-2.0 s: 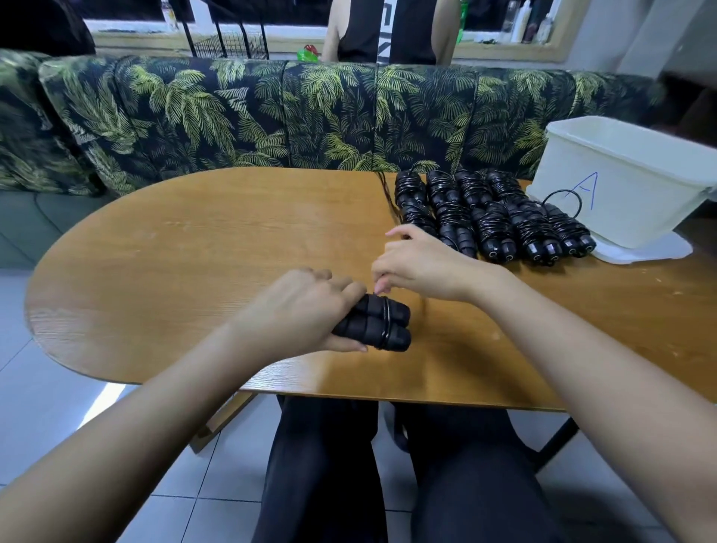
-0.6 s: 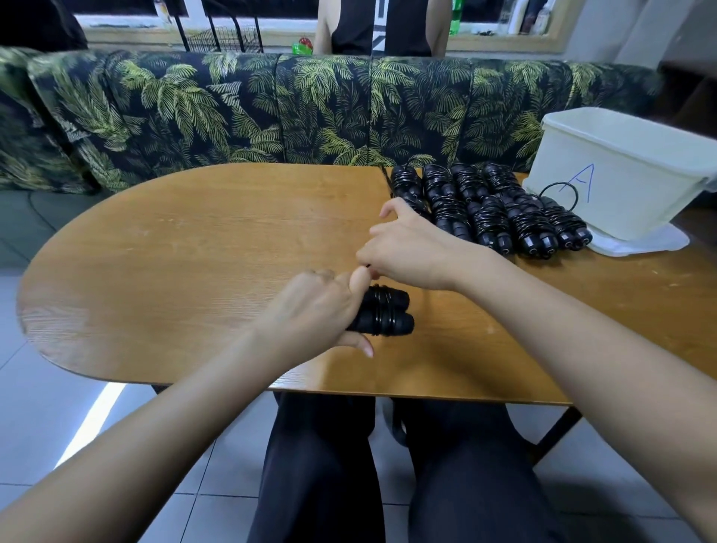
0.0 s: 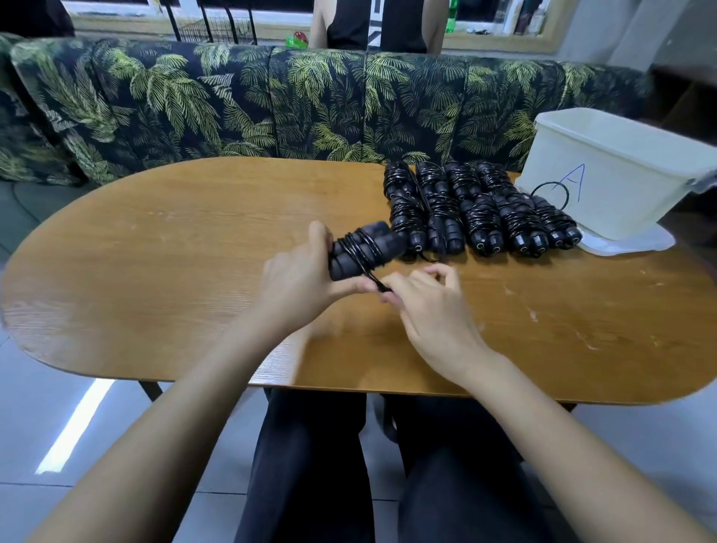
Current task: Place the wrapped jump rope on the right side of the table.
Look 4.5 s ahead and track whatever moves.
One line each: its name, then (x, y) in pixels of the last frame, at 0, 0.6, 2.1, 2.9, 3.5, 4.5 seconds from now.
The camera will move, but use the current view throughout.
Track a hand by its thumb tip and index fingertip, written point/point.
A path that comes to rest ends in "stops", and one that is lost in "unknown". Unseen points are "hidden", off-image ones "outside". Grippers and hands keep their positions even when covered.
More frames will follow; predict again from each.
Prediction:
black jump rope: (350, 255) (374, 278) (396, 259) (403, 333) (424, 236) (419, 243)
left hand: (380, 289)/(327, 248) (389, 305)/(355, 253) (391, 262)/(372, 278) (397, 274)/(373, 276) (397, 266)/(379, 289) (401, 248)/(383, 266)
right hand: (388, 288)/(385, 293) (373, 318)/(372, 214) (389, 283)/(402, 230) (406, 353)/(396, 302) (413, 259)/(442, 213) (410, 269)/(440, 230)

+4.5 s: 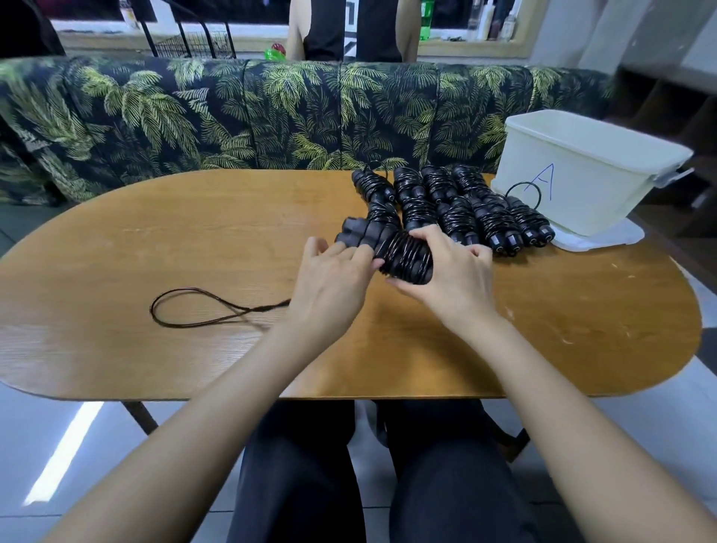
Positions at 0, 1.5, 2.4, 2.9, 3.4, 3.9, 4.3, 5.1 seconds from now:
black jump rope: (392, 249) (415, 233) (396, 270) (394, 284) (397, 287) (391, 294) (389, 301) (406, 304)
left hand: (374, 254)/(358, 273) (370, 263)/(368, 287) (377, 252)/(359, 265) (372, 260)/(367, 300) (389, 276)/(373, 280) (347, 246)/(351, 266) (357, 261)/(367, 268) (381, 261)/(373, 295)
right hand: (385, 274)/(413, 235) (404, 259)/(437, 233) (396, 298)/(417, 253) (383, 316)/(408, 228) (384, 313)/(396, 255) (390, 304)/(387, 264) (385, 311)/(394, 254) (384, 333)/(410, 253)

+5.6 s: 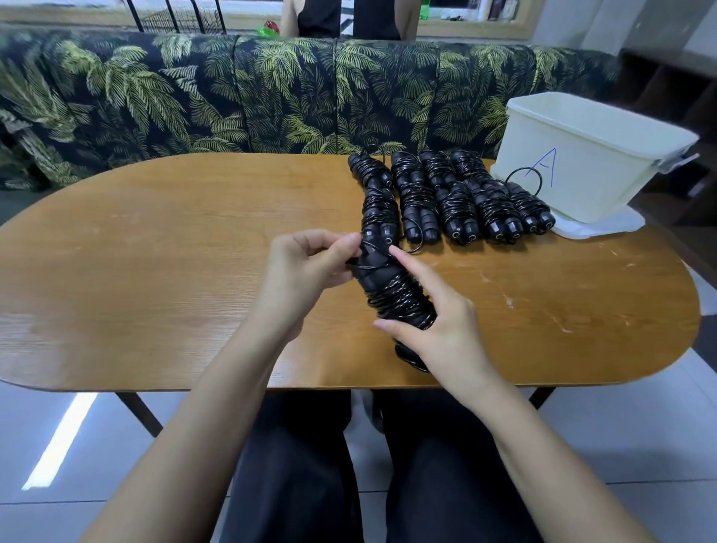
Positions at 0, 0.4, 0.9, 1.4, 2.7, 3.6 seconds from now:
black jump rope: (394, 297) (403, 303) (402, 312) (409, 316) (393, 343) (407, 299)
left hand: (355, 239)/(358, 257) (355, 261)/(364, 246) (340, 280)/(355, 287) (346, 297)/(356, 296) (354, 305)/(344, 303) (365, 255)/(364, 268)
right hand: (372, 325)/(389, 247) (387, 336)/(403, 254) (404, 347)/(388, 273) (405, 347)/(385, 278) (387, 374)/(367, 293) (392, 331)/(397, 253)

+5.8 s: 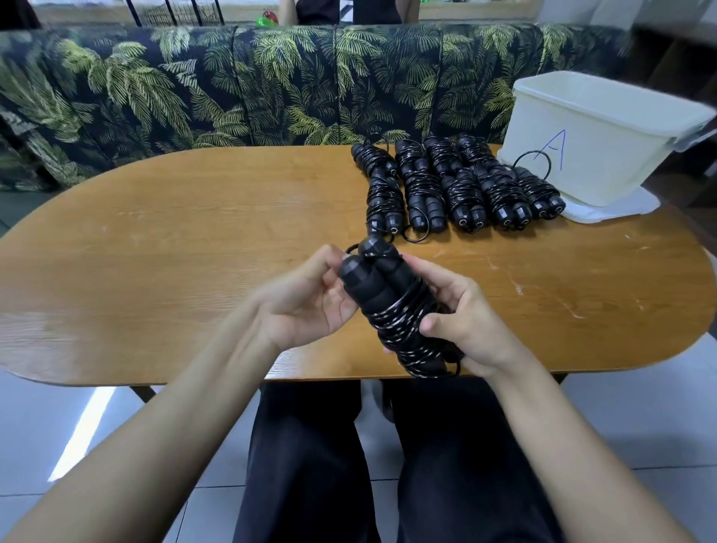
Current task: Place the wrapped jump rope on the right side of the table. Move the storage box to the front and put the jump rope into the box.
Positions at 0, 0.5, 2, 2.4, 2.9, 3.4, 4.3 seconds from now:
black jump rope: (399, 310) (384, 305) (388, 250) (353, 216) (353, 205) (357, 188) (357, 187)
white plastic storage box: (600, 139) (600, 139) (600, 139) (600, 139) (600, 139) (600, 139) (602, 124)
left hand: (359, 268)/(365, 257) (352, 232)/(362, 215) (370, 210)/(374, 212) (346, 211)/(351, 200) (346, 192)/(335, 182) (367, 201)/(359, 177) (564, 126)/(557, 115)
right hand: (407, 319)/(384, 256) (378, 323)/(389, 253) (377, 243)/(383, 233) (358, 204)/(371, 183) (369, 225)/(380, 184) (390, 228)/(390, 188) (616, 147)/(620, 135)

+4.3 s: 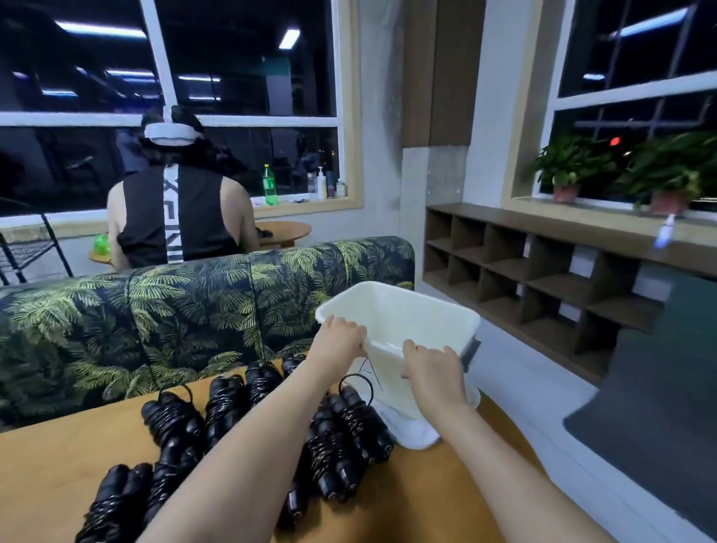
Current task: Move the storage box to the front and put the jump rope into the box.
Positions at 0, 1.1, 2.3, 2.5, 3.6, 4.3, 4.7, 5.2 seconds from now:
black jump rope: (114, 509) (114, 509) (80, 517) (82, 518) outside outside stops
white plastic storage box: (398, 341) outside outside outside outside outside outside outside
black jump rope: (174, 476) (174, 476) (174, 476) (174, 476) (174, 476) (174, 476) (188, 492) (147, 473)
left hand: (366, 350)/(358, 338) outside outside outside outside outside outside outside
right hand: (412, 370)/(410, 362) outside outside/(105, 486) outside/(105, 480) outside outside (126, 500)/(174, 445) (85, 489)/(135, 431)

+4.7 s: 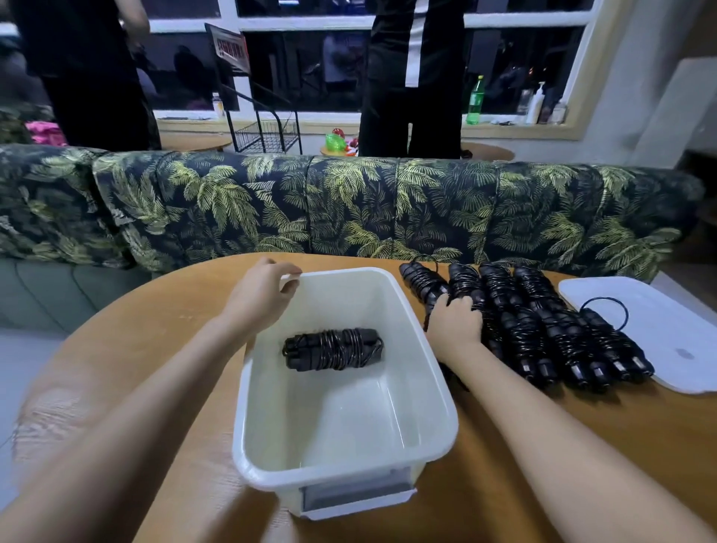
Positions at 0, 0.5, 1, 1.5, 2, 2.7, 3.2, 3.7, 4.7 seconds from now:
white plastic storage box: (339, 383) (346, 382) (355, 382) (357, 380) (371, 375) (382, 377) (390, 374) (385, 374) (395, 378)
black jump rope: (454, 330) (437, 304) (341, 371) (339, 395) (364, 385) stops
black jump rope: (491, 334) (491, 334) (491, 334) (491, 334) (491, 334) (496, 344) (386, 392) (371, 430) (394, 414)
left hand: (295, 277)/(299, 269) (307, 282)/(308, 264) (304, 281)/(304, 271) (316, 278)/(320, 258) (333, 277)/(336, 260) (348, 277)/(348, 260) (348, 276)/(347, 267) (349, 274)/(349, 267) (362, 275)/(365, 268)
right hand: (420, 316)/(448, 295) (412, 295)/(440, 272) (343, 410)/(314, 349) (333, 406)/(313, 360) (398, 291)/(404, 264) (457, 329)/(486, 306) (397, 411)/(351, 353) (385, 431)/(350, 381) (507, 321)/(541, 319)

